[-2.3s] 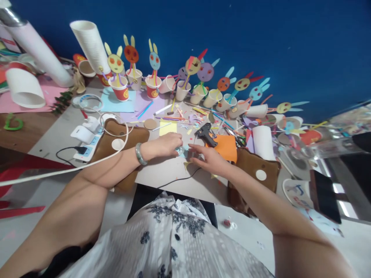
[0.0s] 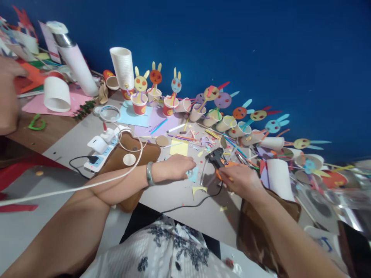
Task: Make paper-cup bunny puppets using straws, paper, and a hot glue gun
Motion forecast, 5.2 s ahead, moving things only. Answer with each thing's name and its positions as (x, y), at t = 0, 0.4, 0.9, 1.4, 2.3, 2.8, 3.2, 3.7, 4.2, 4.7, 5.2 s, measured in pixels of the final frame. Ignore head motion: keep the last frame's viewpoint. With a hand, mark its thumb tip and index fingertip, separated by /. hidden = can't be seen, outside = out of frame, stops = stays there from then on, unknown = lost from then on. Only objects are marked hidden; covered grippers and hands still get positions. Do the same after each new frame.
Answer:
orange paper sheet: (230, 168) (230, 168) (230, 168) (230, 168) (230, 168) (230, 168) (253, 183) (245, 178) (237, 173) (237, 179) (237, 179)
pink and white pen: hidden hidden hidden hidden hidden hidden hidden hidden hidden (258, 184) (283, 176)
brown padded pouch: (264, 230) (264, 230) (264, 230) (264, 230) (264, 230) (277, 236) (266, 234) stops
right hand: (220, 174)/(220, 179) (250, 173)/(247, 174) (259, 171)/(256, 168) (244, 166)/(242, 166) (243, 188)/(246, 186) (264, 206)/(260, 188) (246, 186)/(250, 191) (240, 181)/(232, 173) (231, 179)/(227, 181) (260, 186)/(252, 186) (276, 170)/(275, 171)

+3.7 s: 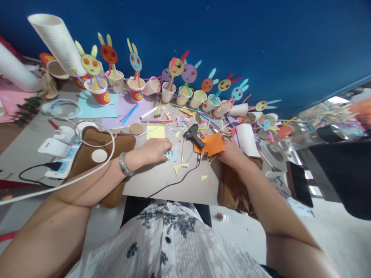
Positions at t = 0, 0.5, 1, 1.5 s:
pink and white pen: hidden hidden (229, 148) (246, 135)
right hand: (215, 149)/(209, 144) (208, 150)/(205, 152) (230, 149)/(225, 151) (240, 132)/(241, 133)

